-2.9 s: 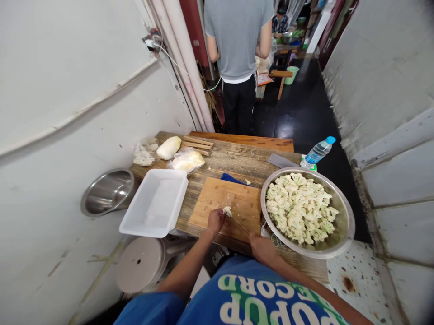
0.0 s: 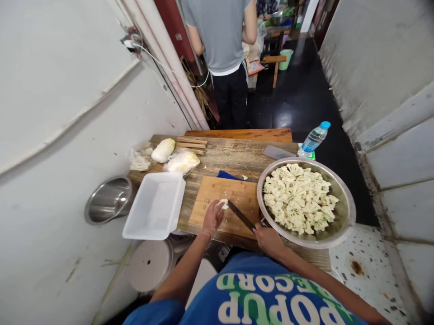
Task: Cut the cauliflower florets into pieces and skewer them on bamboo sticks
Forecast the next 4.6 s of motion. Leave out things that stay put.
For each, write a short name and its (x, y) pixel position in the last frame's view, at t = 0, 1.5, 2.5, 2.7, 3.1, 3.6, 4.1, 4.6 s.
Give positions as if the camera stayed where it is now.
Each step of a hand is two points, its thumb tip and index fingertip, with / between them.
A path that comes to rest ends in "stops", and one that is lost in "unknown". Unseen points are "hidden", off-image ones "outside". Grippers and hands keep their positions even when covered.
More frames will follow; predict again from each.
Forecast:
black cleaver: (241, 216) hidden (259, 213) (258, 213) (252, 213) (243, 212) (243, 215) (299, 214)
cauliflower floret: (224, 204) (222, 203) (234, 189) (236, 189) (229, 200) (227, 198) (228, 199) (258, 186)
left hand: (221, 208)/(222, 202) (221, 207)/(223, 199) (233, 193)/(235, 184) (233, 193)/(236, 186) (228, 202)/(229, 199) (226, 201)/(228, 198) (228, 202)/(227, 199) (258, 188)/(257, 181)

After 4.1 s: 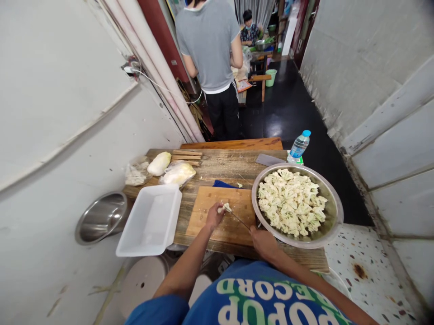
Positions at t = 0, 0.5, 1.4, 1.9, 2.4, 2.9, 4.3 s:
black cleaver: (241, 222) (292, 216) (339, 225) (244, 222) (239, 221) (238, 225) (244, 221)
cauliflower floret: (225, 208) (252, 192) hidden hidden hidden hidden hidden
cauliflower floret: hidden hidden (275, 204) (224, 217) (223, 218) (221, 216) (213, 216)
left hand: (225, 210)/(225, 207) (253, 194)/(251, 187) (277, 205)/(274, 199) (227, 216)/(223, 222) (226, 218)/(222, 223) (221, 218)/(221, 214) (215, 219)/(214, 210)
right hand: (252, 233)/(252, 233) (300, 236)/(296, 239) (345, 245)/(337, 250) (257, 235)/(257, 237) (249, 231)/(250, 235) (252, 237)/(253, 239) (255, 229)/(257, 232)

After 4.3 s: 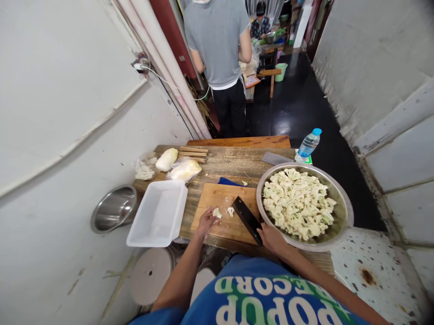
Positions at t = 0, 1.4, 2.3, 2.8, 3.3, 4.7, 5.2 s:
black cleaver: (248, 219) (354, 238) (348, 236) (346, 236) (338, 231) (237, 222) (235, 220)
left hand: (218, 216)/(218, 207) (285, 195)/(280, 185) (283, 220)/(287, 224) (281, 218)/(289, 224) (276, 197)/(273, 196) (217, 214)/(219, 208) (217, 213)/(219, 208)
right hand: (258, 229)/(260, 231) (360, 256)/(351, 260) (354, 253)/(346, 258) (353, 253)/(345, 257) (343, 249)/(338, 255) (249, 235)/(250, 237) (245, 232)/(245, 234)

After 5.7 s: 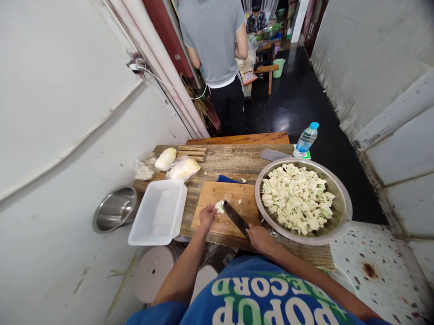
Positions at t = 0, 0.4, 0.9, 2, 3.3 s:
right hand: (247, 230)/(248, 231) (247, 229)/(248, 231) (246, 227)/(245, 228) (245, 222)/(245, 224) (247, 221)/(249, 223)

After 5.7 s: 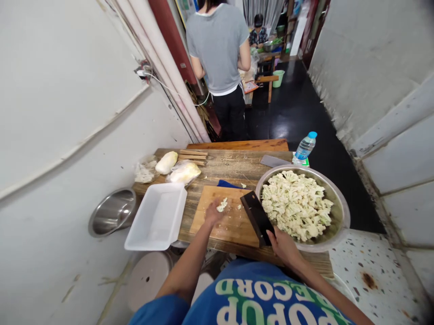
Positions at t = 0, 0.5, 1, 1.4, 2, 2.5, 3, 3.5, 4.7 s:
black cleaver: (257, 218) (294, 223) (287, 219) (296, 218) (349, 240) (355, 239) (354, 238) (351, 235) (355, 235)
cauliflower floret: (222, 205) (229, 203) (235, 201) (241, 199) hidden hidden hidden hidden hidden
left hand: (225, 213)/(220, 201) (229, 205)/(227, 203) unknown
right hand: (268, 231)/(268, 233) (304, 241)/(302, 246) (295, 236)/(297, 243) (303, 236)/(304, 244) (354, 257)/(348, 262) (360, 256)/(353, 261) (360, 255)/(354, 261) (354, 250)/(352, 258) (359, 250)/(356, 258)

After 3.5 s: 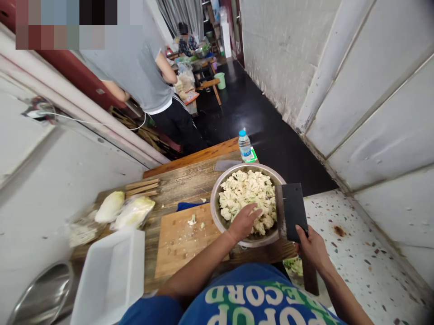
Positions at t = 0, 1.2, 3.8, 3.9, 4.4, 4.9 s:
black cleaver: (292, 213) (295, 212) (207, 242) (207, 242) (201, 241) (200, 241)
cauliflower floret: hidden hidden hidden (173, 235) (180, 237) (183, 233)
left hand: (251, 216)/(260, 209) (244, 185)/(238, 184) unknown
right hand: (296, 226)/(298, 234) (300, 225)/(301, 232) (218, 248)/(223, 248) (217, 248)/(222, 248) (214, 248)/(218, 248) (211, 247)/(215, 248)

